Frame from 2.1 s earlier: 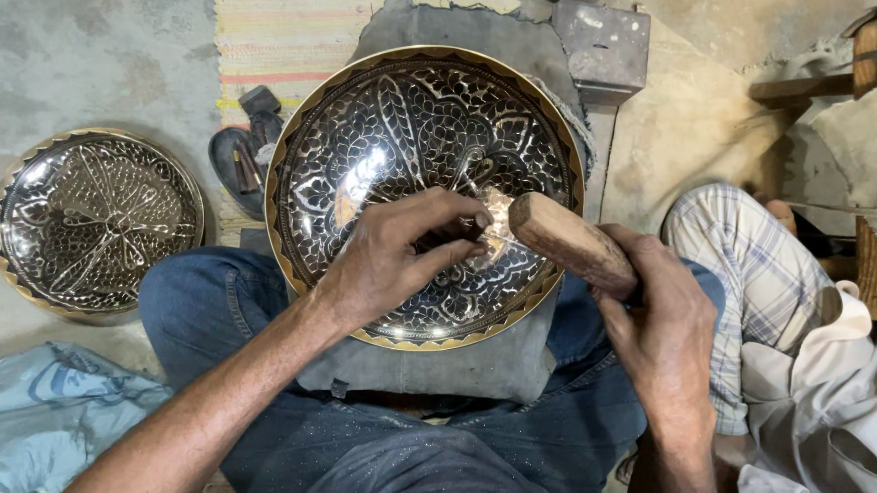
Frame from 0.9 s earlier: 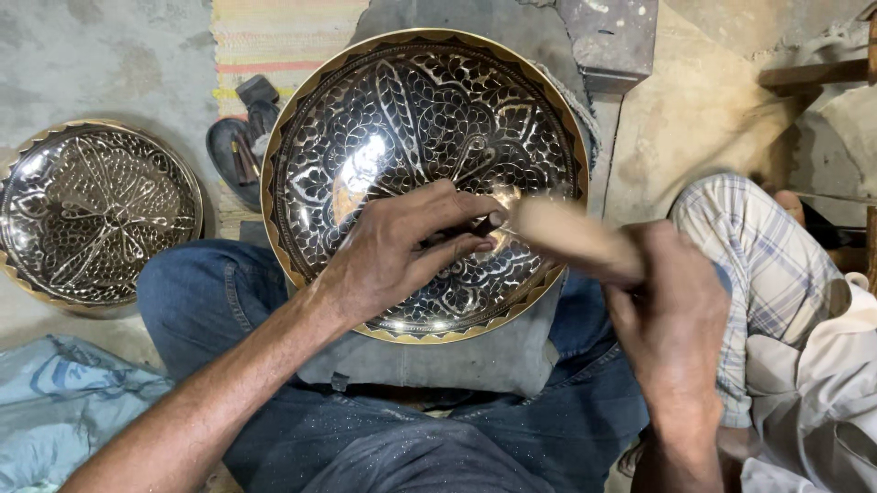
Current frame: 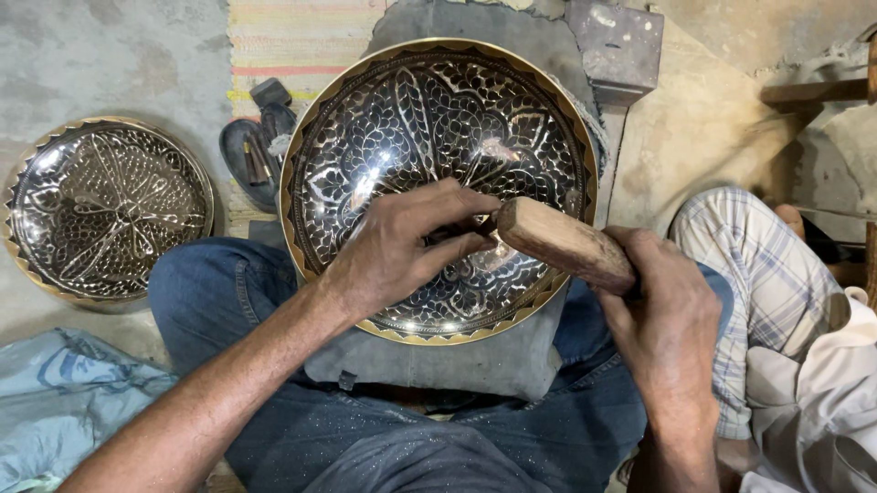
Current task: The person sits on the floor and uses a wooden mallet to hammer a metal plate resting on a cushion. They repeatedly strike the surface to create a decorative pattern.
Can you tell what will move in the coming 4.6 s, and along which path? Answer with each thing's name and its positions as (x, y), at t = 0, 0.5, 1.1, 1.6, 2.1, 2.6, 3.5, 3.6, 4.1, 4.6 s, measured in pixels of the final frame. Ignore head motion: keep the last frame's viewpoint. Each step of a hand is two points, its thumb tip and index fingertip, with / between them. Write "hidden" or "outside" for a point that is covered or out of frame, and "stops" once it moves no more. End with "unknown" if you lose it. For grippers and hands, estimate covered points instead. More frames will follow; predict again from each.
wooden mallet: (566, 244) (643, 229) (606, 242) (575, 237) (590, 230) (607, 229) (630, 222) (578, 236) (631, 234) (584, 246)
small metal chisel: (488, 222) (494, 217) (494, 223) (494, 210) (492, 207) (493, 208) (497, 211) (498, 210) (502, 212) (506, 214)
left hand: (482, 248)/(498, 216) (482, 249)/(498, 213) (481, 251)/(506, 222) (486, 237)/(499, 209) (486, 239)/(495, 201) (484, 237)/(495, 201) (484, 240)/(502, 204) (489, 237)/(507, 201) (485, 244)/(506, 207) (490, 243)/(520, 203)
right hand: (608, 285)/(619, 236) (618, 266)/(643, 233) (612, 289)/(636, 254) (609, 277)/(625, 235) (621, 255)/(645, 238) (617, 266)/(642, 230) (606, 269)/(639, 246) (611, 273)/(636, 248) (609, 280)/(640, 257) (609, 283)/(635, 263)

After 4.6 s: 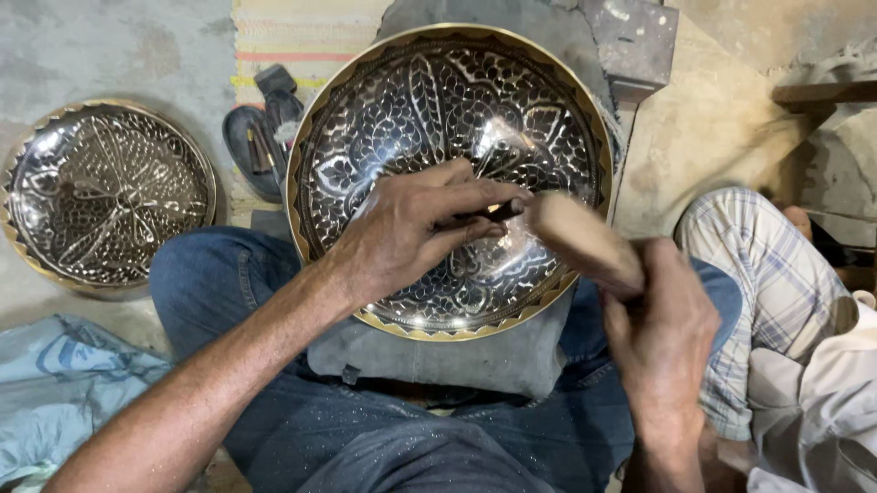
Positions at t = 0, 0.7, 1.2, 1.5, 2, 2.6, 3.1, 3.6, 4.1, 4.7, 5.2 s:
wooden mallet: (585, 244) (577, 246) (584, 224) (657, 199) (710, 204) (753, 203) (720, 194) (623, 201) (596, 226) (613, 232) (617, 224)
small metal chisel: (508, 210) (505, 211) (490, 191) (493, 196) (495, 196) (494, 198) (501, 200) (501, 200) (501, 201) (501, 206) (482, 186)
left hand: (491, 239)/(523, 198) (486, 237)/(518, 199) (484, 220)/(496, 185) (485, 226)/(494, 191) (488, 225)/(501, 188) (485, 222)/(503, 188) (490, 228)/(505, 189) (492, 224)/(508, 188) (489, 231)/(510, 193) (487, 231)/(516, 192) (481, 210)/(500, 179)
right hand: (609, 281)/(637, 262) (611, 289)/(634, 264) (619, 267)/(638, 226) (612, 237)/(651, 209) (632, 236)/(672, 209) (632, 226)/(659, 210) (648, 235)/(701, 220) (631, 259)/(669, 230) (621, 275)/(654, 246) (612, 288)/(641, 249) (620, 279)/(654, 243)

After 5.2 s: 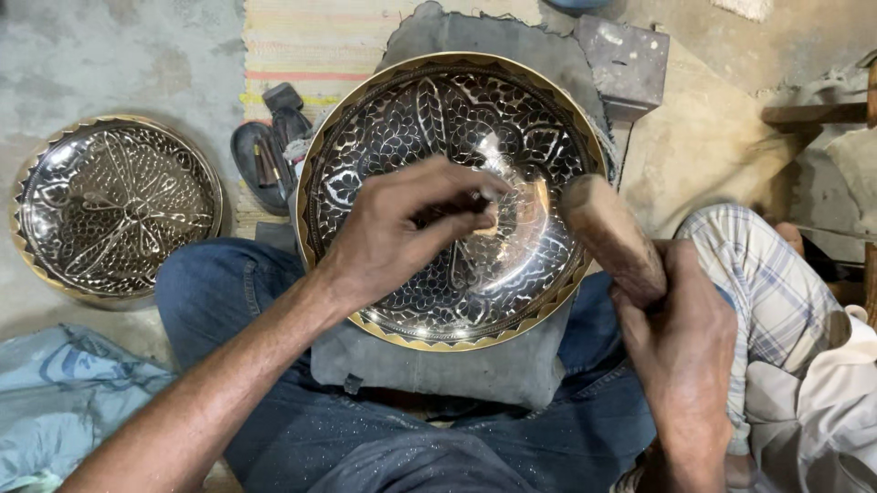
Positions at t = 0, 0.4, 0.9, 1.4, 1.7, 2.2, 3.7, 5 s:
wooden mallet: (614, 238) (576, 227) (651, 207) (648, 198) (576, 228) (587, 231) (582, 249) (588, 264)
small metal chisel: (481, 200) (491, 199) (494, 199) (495, 202) (494, 206) (499, 204) (486, 211) (497, 260)
left hand: (480, 224)/(499, 194) (484, 225)/(497, 191) (485, 225)/(499, 189) (487, 229)/(500, 194) (485, 230)/(501, 195) (490, 232)/(508, 196) (484, 240)/(501, 201) (492, 289)/(502, 256)
right hand: (618, 293)/(651, 258) (620, 270)/(638, 232) (643, 248)/(666, 218) (621, 259)/(653, 224) (622, 269)/(645, 241) (614, 261)/(641, 236) (593, 284)/(620, 258) (626, 316)/(643, 253)

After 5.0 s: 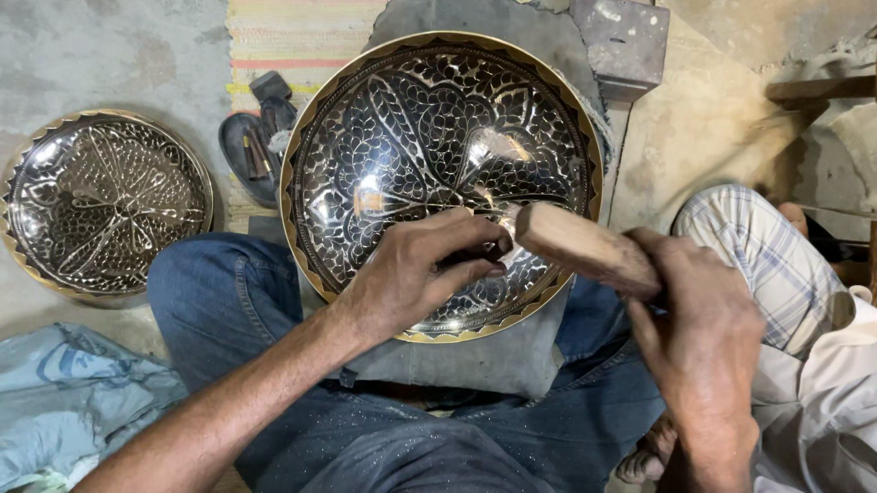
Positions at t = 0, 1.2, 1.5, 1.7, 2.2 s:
wooden mallet: (589, 249) (575, 269) (605, 263) (606, 268) (568, 273)
right hand: (628, 300)/(646, 237) (625, 304)/(642, 270) (620, 304)/(639, 265) (620, 302)/(638, 268) (611, 312)/(632, 282)

